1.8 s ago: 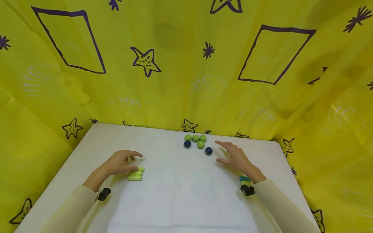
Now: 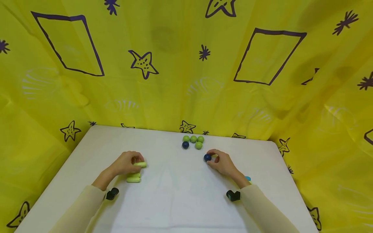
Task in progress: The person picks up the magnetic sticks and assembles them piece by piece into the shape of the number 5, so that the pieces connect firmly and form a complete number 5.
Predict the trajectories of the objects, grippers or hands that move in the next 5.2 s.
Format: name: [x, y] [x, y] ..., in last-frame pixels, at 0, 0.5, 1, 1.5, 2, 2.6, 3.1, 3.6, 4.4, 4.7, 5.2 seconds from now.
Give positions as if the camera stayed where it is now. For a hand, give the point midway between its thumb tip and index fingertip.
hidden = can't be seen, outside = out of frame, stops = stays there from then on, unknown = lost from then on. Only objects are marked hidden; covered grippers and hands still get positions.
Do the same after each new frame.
light green magnetic stick: [140, 164] [154, 163] [172, 163] [185, 164] [191, 166] stops
dark blue magnetic ball: [207, 158] [205, 164] stops
dark blue magnetic ball: [185, 145] [185, 145] [185, 145] [185, 145] [185, 145] [185, 145] [185, 145] [186, 144] [183, 146] [181, 148] [181, 156]
left hand: [143, 166] [158, 164] [176, 165] [190, 166] [195, 167] [196, 167] [195, 154] [192, 146] [187, 146] [186, 148] [185, 158]
right hand: [210, 159] [208, 164] stops

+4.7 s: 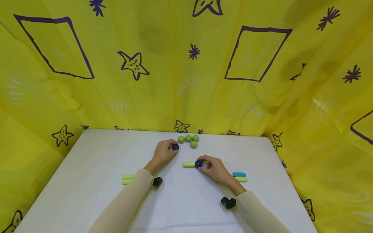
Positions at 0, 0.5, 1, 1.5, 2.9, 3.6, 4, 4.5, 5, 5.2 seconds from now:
light green magnetic stick: [189, 164] [188, 163] [188, 163] [187, 163] [185, 161] [183, 154] stops
dark blue magnetic ball: [199, 164] [198, 163] [198, 163] [197, 163] [195, 161] [192, 154] stops
dark blue magnetic ball: [175, 148] [175, 156] [175, 162] [177, 163] [175, 160] [174, 153] stops
left hand: [180, 148] [180, 157] [180, 164] [182, 164] [180, 161] [178, 154] [172, 154] [152, 163] [138, 171] [136, 173]
right hand: [201, 165] [200, 164] [200, 163] [199, 164] [196, 162] [194, 154] stops

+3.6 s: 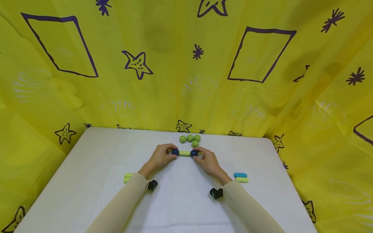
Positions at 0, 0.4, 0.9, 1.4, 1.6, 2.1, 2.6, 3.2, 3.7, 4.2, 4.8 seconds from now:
light green magnetic stick: [129, 175] [129, 175] [129, 175] [129, 175] [129, 175] [132, 170] [133, 169] [146, 163] [160, 163] [173, 163] [175, 161]
left hand: [180, 153] [174, 154] [154, 162] [140, 170] [138, 172] [137, 172] [138, 170] [150, 165] [164, 164] [176, 164] [179, 163]

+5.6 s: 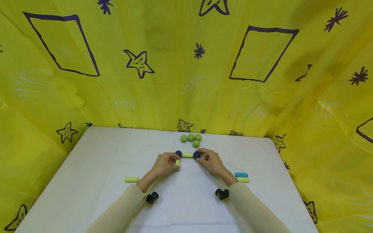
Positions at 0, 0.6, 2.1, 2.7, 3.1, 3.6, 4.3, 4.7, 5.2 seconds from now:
green magnetic ball: [184, 138] [184, 138] [184, 138] [184, 138] [184, 138] [184, 138] [175, 141] [171, 152] [172, 167]
left hand: [182, 164] [183, 165] [184, 143] [188, 138] [190, 139] [189, 140] [179, 143] [174, 153] [175, 168]

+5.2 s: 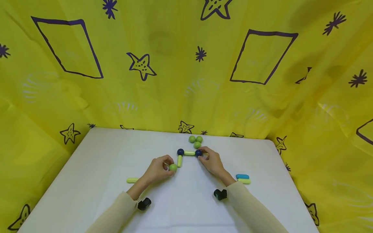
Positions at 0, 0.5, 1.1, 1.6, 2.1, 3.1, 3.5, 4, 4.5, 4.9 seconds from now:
green magnetic ball: [173, 168] [174, 170] [172, 170] [172, 170] [172, 170] [172, 170] [176, 170] [181, 169] stops
left hand: [176, 169] [178, 171] [175, 171] [175, 172] [174, 172] [175, 172] [179, 171] [184, 171] stops
right hand: [201, 154] [201, 153] [201, 152] [192, 151] [182, 161] [183, 161] [184, 161] stops

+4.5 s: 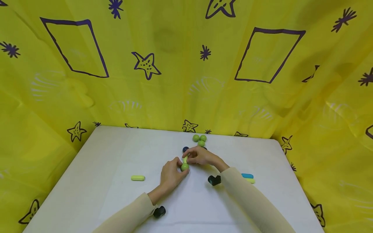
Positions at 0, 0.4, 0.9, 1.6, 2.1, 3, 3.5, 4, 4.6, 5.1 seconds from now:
dark blue magnetic ball: [205, 148] [205, 148] [205, 148] [205, 148] [203, 152] [196, 150] stops
dark blue magnetic ball: [186, 150] [186, 150] [186, 151] [186, 151] [185, 151] [178, 149] stops
light green magnetic stick: [185, 160] [185, 160] [186, 159] [185, 159] [185, 159] [177, 157] stops
green magnetic ball: [185, 168] [185, 168] [184, 168] [184, 168] [183, 168] [175, 165] stops
light blue magnetic stick: [248, 176] [248, 176] [248, 176] [248, 176] [248, 176] [248, 176] [246, 176] [246, 175] [242, 167] [233, 163]
left hand: [188, 169] [189, 169] [188, 169] [188, 169] [187, 169] [178, 167] stops
right hand: [188, 161] [190, 161] [199, 157] [204, 157] [212, 159] [244, 175] [247, 177] [247, 177] [244, 167] [235, 163]

